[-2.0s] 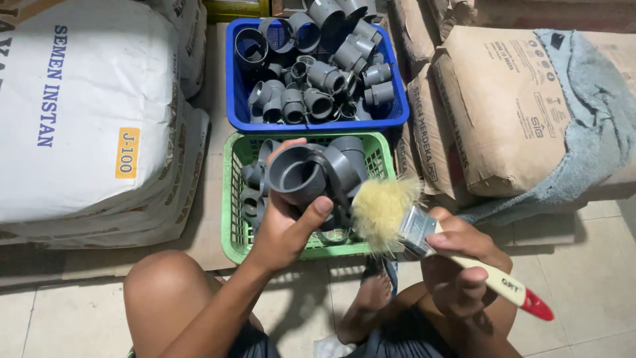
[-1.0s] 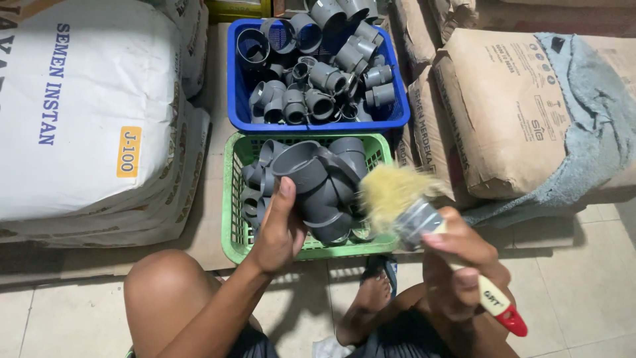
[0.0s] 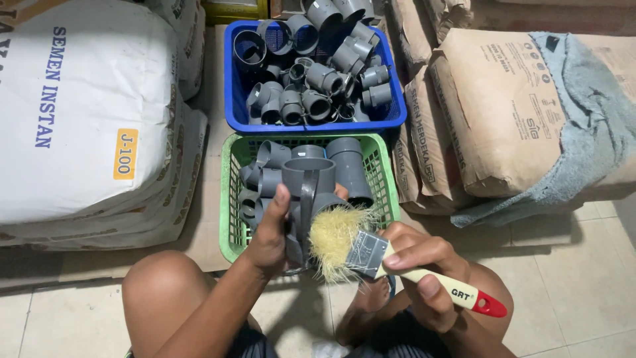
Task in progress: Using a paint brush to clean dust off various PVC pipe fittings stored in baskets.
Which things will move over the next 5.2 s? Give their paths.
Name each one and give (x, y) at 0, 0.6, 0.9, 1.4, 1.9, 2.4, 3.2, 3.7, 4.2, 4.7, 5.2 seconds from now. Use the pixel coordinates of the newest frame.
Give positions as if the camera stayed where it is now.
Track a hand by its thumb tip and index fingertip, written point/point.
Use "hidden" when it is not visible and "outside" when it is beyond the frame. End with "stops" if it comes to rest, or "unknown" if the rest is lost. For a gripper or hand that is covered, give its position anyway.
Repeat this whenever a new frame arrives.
paint brush with red-tipped cream handle: (392, 265) (381, 281) (415, 255) (432, 181) (458, 142) (407, 190) (461, 182) (489, 198) (459, 230) (449, 223) (488, 239)
bundle of grey PVC tee fittings tied with black strap: (310, 204) (318, 199) (319, 199) (308, 157) (324, 119) (312, 130) (325, 146) (333, 152) (325, 162) (341, 171) (340, 186)
left hand: (281, 187)/(338, 186) (287, 216)/(328, 154) (310, 189)/(331, 158) (308, 165)/(299, 122) (327, 128)/(305, 67) (320, 145)/(304, 107) (329, 168)/(313, 121) (343, 187)/(316, 115) (315, 184)/(333, 144) (335, 202)/(332, 124) (354, 226)/(346, 150)
right hand: (427, 279)/(392, 265) (406, 307)/(377, 286) (440, 276)/(417, 258) (435, 197)/(438, 173) (502, 154)/(460, 136) (410, 210)/(405, 175) (485, 215)/(482, 171) (518, 248)/(519, 191) (511, 264)/(471, 225) (462, 240)/(432, 211) (527, 265)/(498, 242)

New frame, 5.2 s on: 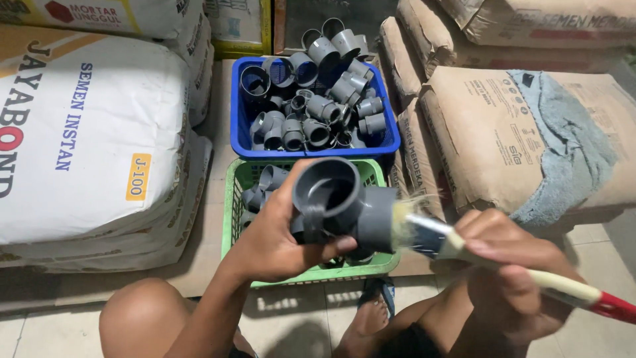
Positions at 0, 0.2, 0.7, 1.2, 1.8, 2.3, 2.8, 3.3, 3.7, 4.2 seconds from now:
paint brush with red-tipped cream handle: (472, 254) (534, 253) (407, 244) (524, 269) (460, 238) (466, 235) (456, 264) (463, 271) (469, 236) (460, 228)
bundle of grey PVC tee fittings tied with black strap: (340, 207) (316, 185) (328, 178) (327, 176) (338, 201) (323, 195) (341, 205) (347, 208) (343, 204) (323, 189)
left hand: (353, 243)/(344, 175) (308, 200)/(317, 158) (323, 191)/(362, 167) (333, 203)/(331, 159) (344, 231)/(353, 196) (342, 238)/(306, 150) (354, 222)/(348, 166) (354, 214)/(357, 172) (350, 209)/(354, 160) (320, 194)/(325, 141)
right hand: (506, 276)/(480, 256) (600, 291)/(558, 265) (417, 267)/(397, 258) (592, 304)/(552, 281) (483, 246)/(471, 235) (485, 254)/(464, 235) (508, 312)/(473, 264) (516, 299)/(467, 265) (506, 272)/(485, 243) (509, 255)/(475, 227)

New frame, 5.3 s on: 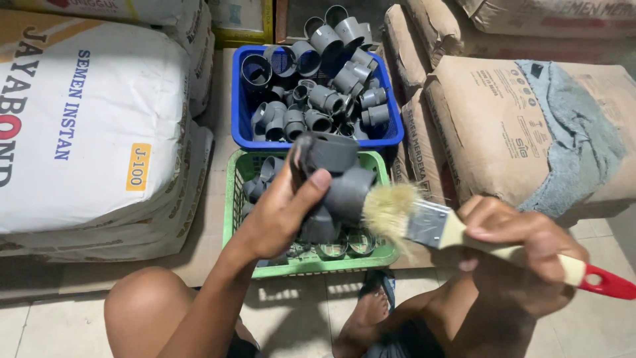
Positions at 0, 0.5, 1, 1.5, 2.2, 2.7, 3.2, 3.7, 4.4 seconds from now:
paint brush with red-tipped cream handle: (467, 236) (398, 238) (378, 221) (393, 215) (460, 166) (392, 145) (381, 170) (364, 190) (257, 142)
bundle of grey PVC tee fittings tied with black strap: (330, 183) (321, 167) (332, 171) (311, 156) (322, 167) (360, 184) (384, 215) (366, 242) (409, 189)
left hand: (324, 176)/(332, 142) (287, 156)/(352, 164) (309, 170)/(332, 146) (281, 156)/(310, 121) (312, 163)/(307, 129) (357, 191)/(359, 151) (296, 158)/(334, 125) (363, 202)/(364, 199) (244, 141)/(239, 126)
right hand: (532, 250)/(486, 242) (415, 261)/(397, 249) (378, 239)/(357, 237) (453, 262)/(426, 241) (498, 186)/(494, 163) (421, 194)/(402, 153) (415, 216)/(385, 158) (398, 241)/(353, 170) (425, 199)/(436, 154)

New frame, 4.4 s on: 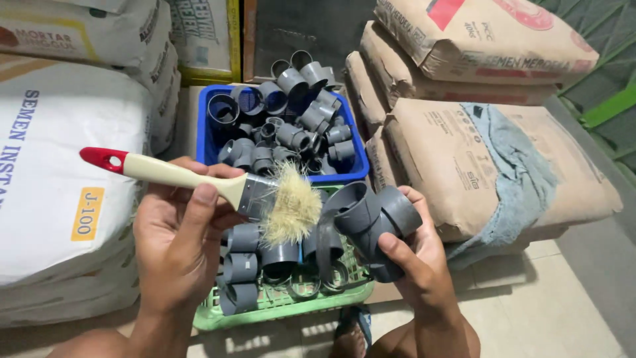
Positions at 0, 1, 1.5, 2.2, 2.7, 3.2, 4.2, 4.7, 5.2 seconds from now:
paint brush with red-tipped cream handle: (221, 189) (274, 227) (287, 231) (273, 256) (266, 245) (270, 258) (271, 277) (279, 260) (264, 247)
bundle of grey PVC tee fittings tied with black strap: (373, 227) (367, 222) (357, 198) (318, 239) (394, 201) (361, 240) (351, 241) (342, 236) (388, 224)
left hand: (207, 188)/(203, 173) (213, 223)/(256, 218) (280, 248)/(296, 240) (266, 261)/(271, 268) (256, 246)/(250, 269) (260, 254)/(254, 288) (267, 267)/(244, 306) (271, 254)/(262, 289) (260, 245)/(251, 279)
right hand: (387, 237)/(395, 192) (369, 234)/(382, 193) (367, 197)/(380, 163) (330, 234)/(334, 197) (412, 198)/(406, 178) (356, 239)/(353, 209) (352, 268)/(351, 221) (349, 271)/(370, 218) (417, 230)/(399, 198)

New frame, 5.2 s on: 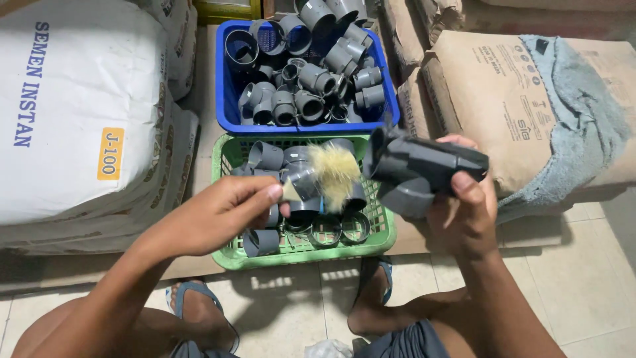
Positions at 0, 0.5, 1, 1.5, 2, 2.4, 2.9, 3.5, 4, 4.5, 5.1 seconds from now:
paint brush with red-tipped cream handle: (285, 191) (292, 202) (296, 211) (306, 223) (312, 216) (318, 226) (335, 218) (295, 187) (285, 176) (299, 208) (305, 216)
bundle of grey PVC tee fittings tied with black strap: (422, 171) (427, 184) (403, 181) (391, 192) (389, 192) (379, 195) (408, 174) (422, 158) (391, 180) (393, 186) (363, 204)
left hand: (281, 188)/(271, 222) (288, 193)/(276, 230) (290, 204)/(283, 238) (299, 215)/(284, 246) (307, 210)/(299, 241) (318, 222)/(322, 240) (332, 219)/(340, 251) (288, 185)/(301, 212) (282, 186)/(291, 194) (295, 215)/(299, 229) (302, 206)/(293, 234)
right hand: (458, 178)/(439, 142) (475, 183)/(446, 119) (439, 186)/(423, 127) (399, 207)/(406, 147) (377, 219)/(422, 140) (379, 221)/(409, 155) (419, 201)/(468, 139) (441, 166)/(451, 131) (403, 201)/(411, 138) (406, 200)/(412, 144) (369, 219)/(381, 169)

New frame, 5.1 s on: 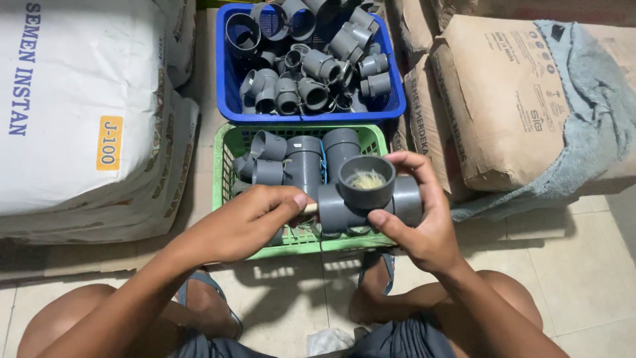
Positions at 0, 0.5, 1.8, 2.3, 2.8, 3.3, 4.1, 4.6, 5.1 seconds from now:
paint brush with red-tipped cream handle: (309, 209) (334, 203) (311, 169) (321, 198) (326, 208) (309, 175) (315, 201) (319, 222) (325, 213)
bundle of grey PVC tee fittings tied with black strap: (370, 197) (413, 168) (431, 179) (427, 181) (388, 194) (468, 147) (430, 192) (411, 207) (389, 198)
left hand: (306, 198)/(297, 228) (310, 208)/(334, 219) (294, 179)/(306, 174) (305, 199)/(314, 205) (314, 210)/(318, 213) (290, 183)/(301, 181) (302, 203)/(307, 211) (304, 219)/(298, 245) (318, 214)/(326, 232)
right hand: (376, 213)/(389, 161) (449, 178)/(452, 123) (440, 189)/(443, 115) (433, 197)/(421, 151) (396, 222)/(383, 175) (505, 157)/(498, 141) (441, 198)/(439, 159) (414, 221)/(416, 175) (401, 217)/(400, 154)

